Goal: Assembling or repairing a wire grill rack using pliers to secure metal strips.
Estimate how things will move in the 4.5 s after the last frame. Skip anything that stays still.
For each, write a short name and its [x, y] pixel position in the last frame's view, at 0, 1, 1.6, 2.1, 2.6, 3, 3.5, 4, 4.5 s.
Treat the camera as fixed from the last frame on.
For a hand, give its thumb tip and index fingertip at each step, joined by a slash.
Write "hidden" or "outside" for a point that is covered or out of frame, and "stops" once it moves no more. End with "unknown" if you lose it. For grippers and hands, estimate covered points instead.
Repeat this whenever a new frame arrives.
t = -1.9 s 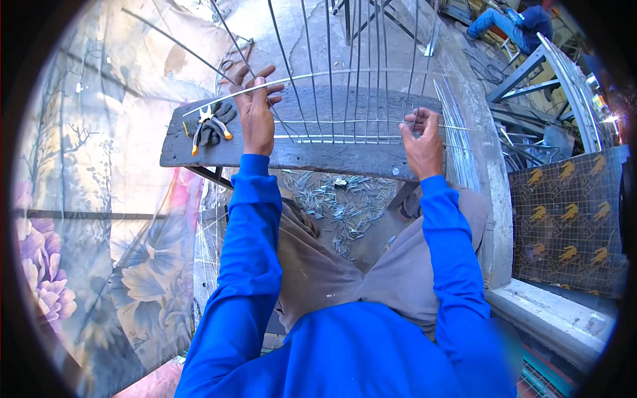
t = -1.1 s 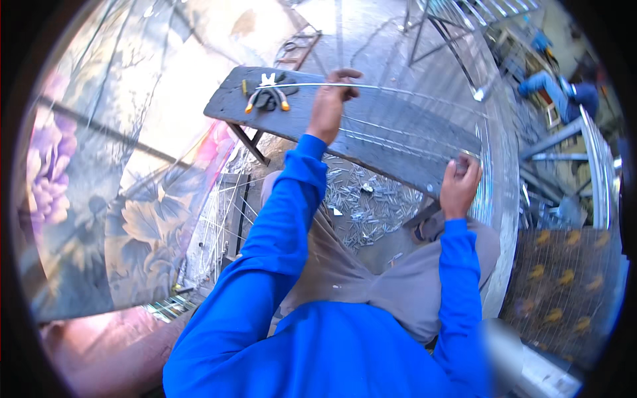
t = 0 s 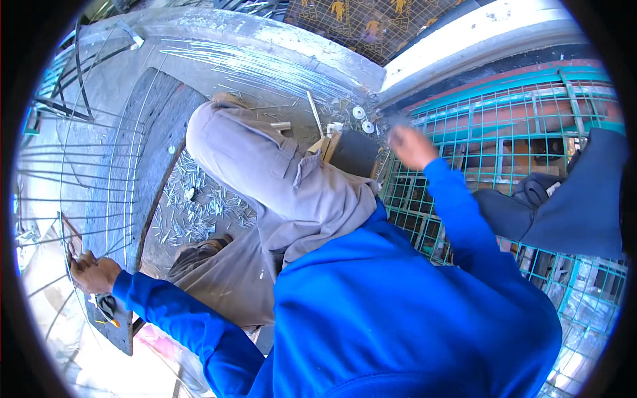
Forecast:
wire grill rack: [75, 184] [74, 238] [81, 203] [87, 194] [87, 199] [84, 201] [82, 205] stops
shiny metal pipe: [316, 115] [322, 130] [308, 75] [171, 127] [146, 142] [132, 119] [152, 135] [148, 199] [123, 190]
left hand: [72, 264]/[71, 251] [85, 301]/[82, 290] [83, 291]/[93, 282] [86, 272]/[100, 257] [86, 269]/[99, 249] [84, 268]/[97, 247] stops
right hand: [389, 138]/[394, 138] [323, 142]/[332, 138] [322, 93]/[327, 93] [231, 130]/[223, 127] [180, 136]/[183, 127] [171, 133]/[173, 124] [191, 139]/[195, 131] [199, 205]/[194, 194] [168, 208]/[166, 198]

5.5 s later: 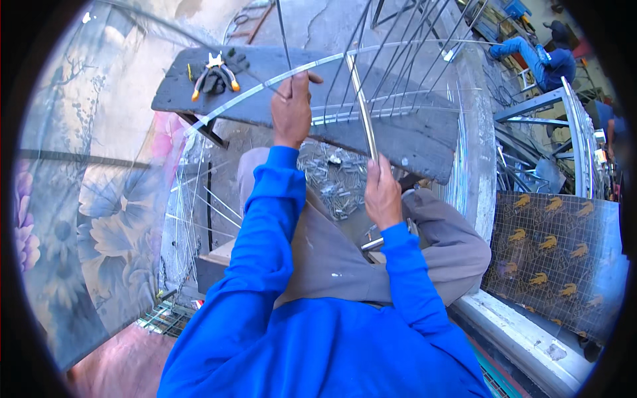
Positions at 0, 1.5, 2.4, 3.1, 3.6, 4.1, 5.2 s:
wire grill rack: [360, 62] [355, 59] [357, 62] [344, 57] [344, 59] [350, 61] [358, 49]
shiny metal pipe: [366, 119] [385, 146] [382, 124] [346, 163] [339, 139] [335, 136] [431, 110]
left hand: [297, 69]/[317, 84] [287, 69]/[310, 83] [291, 68]/[314, 81] [294, 65]/[314, 68] [295, 76]/[314, 71] [297, 80]/[311, 72] [289, 83]/[303, 73]
right hand: [372, 163]/[373, 157] [386, 188]/[396, 171] [390, 163]/[394, 155] [354, 219]/[357, 206] [348, 184]/[351, 174] [347, 180]/[348, 171] [434, 161]/[430, 155]

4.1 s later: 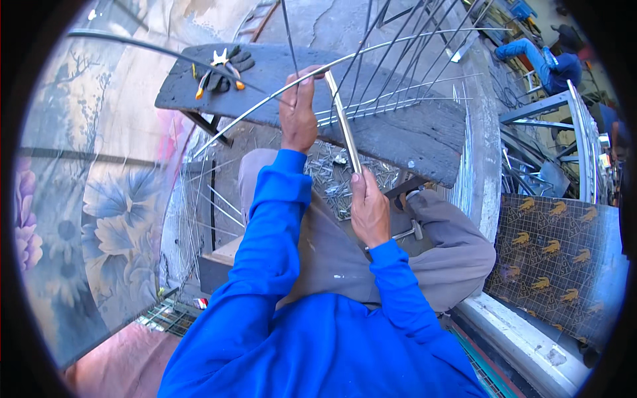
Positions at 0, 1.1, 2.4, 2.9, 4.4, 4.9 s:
wire grill rack: [363, 58] [371, 46] [374, 50] [371, 51] [353, 51] [362, 43]
shiny metal pipe: [345, 133] [443, 110] [396, 146] [394, 124] [382, 99] [355, 110]
right hand: [356, 178]/[357, 169] [445, 163]/[441, 156] [398, 196]/[395, 188] [401, 164]/[399, 163] [389, 161]/[383, 164] [371, 150]/[373, 156]

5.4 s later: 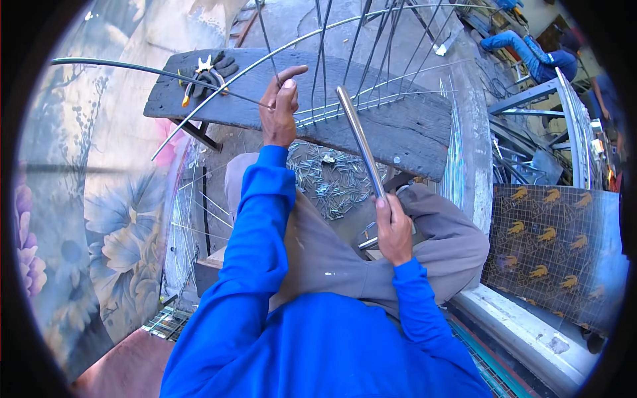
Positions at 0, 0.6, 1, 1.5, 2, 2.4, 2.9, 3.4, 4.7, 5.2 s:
wire grill rack: [340, 45] [344, 46] [336, 46] [334, 48] [339, 48] [358, 55] [355, 44] [360, 40] [344, 36] [349, 38]
shiny metal pipe: [364, 151] [352, 120] [360, 128] [320, 120] [316, 134] [325, 147] [409, 151] [423, 80] [379, 128] [386, 83]
left hand: [289, 84]/[301, 70] [291, 81]/[304, 67] [290, 85]/[304, 74] [275, 85]/[287, 54] [280, 87]/[283, 59] [284, 86]/[297, 77] [285, 69]/[302, 85] [280, 66]/[297, 85] [288, 61]/[307, 82] [294, 60]/[312, 82]
right hand: [379, 200]/[376, 202] [363, 160]/[363, 166] [368, 174]/[363, 180] [333, 173]/[334, 175] [326, 164]/[334, 171] [341, 191]/[342, 200] [414, 202]/[402, 208] [423, 133]/[413, 140] [384, 181]/[374, 189] [383, 135]/[378, 143]

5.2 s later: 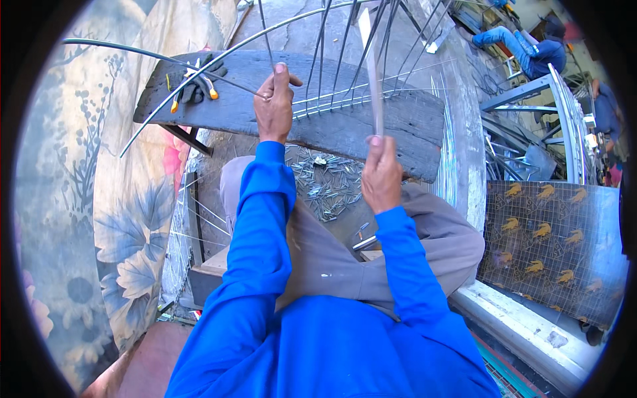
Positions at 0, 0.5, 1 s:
shiny metal pipe: [375, 85] [368, 89] [368, 115]
right hand: [372, 138]/[368, 146] [375, 133]/[372, 145] [381, 152]/[376, 165]

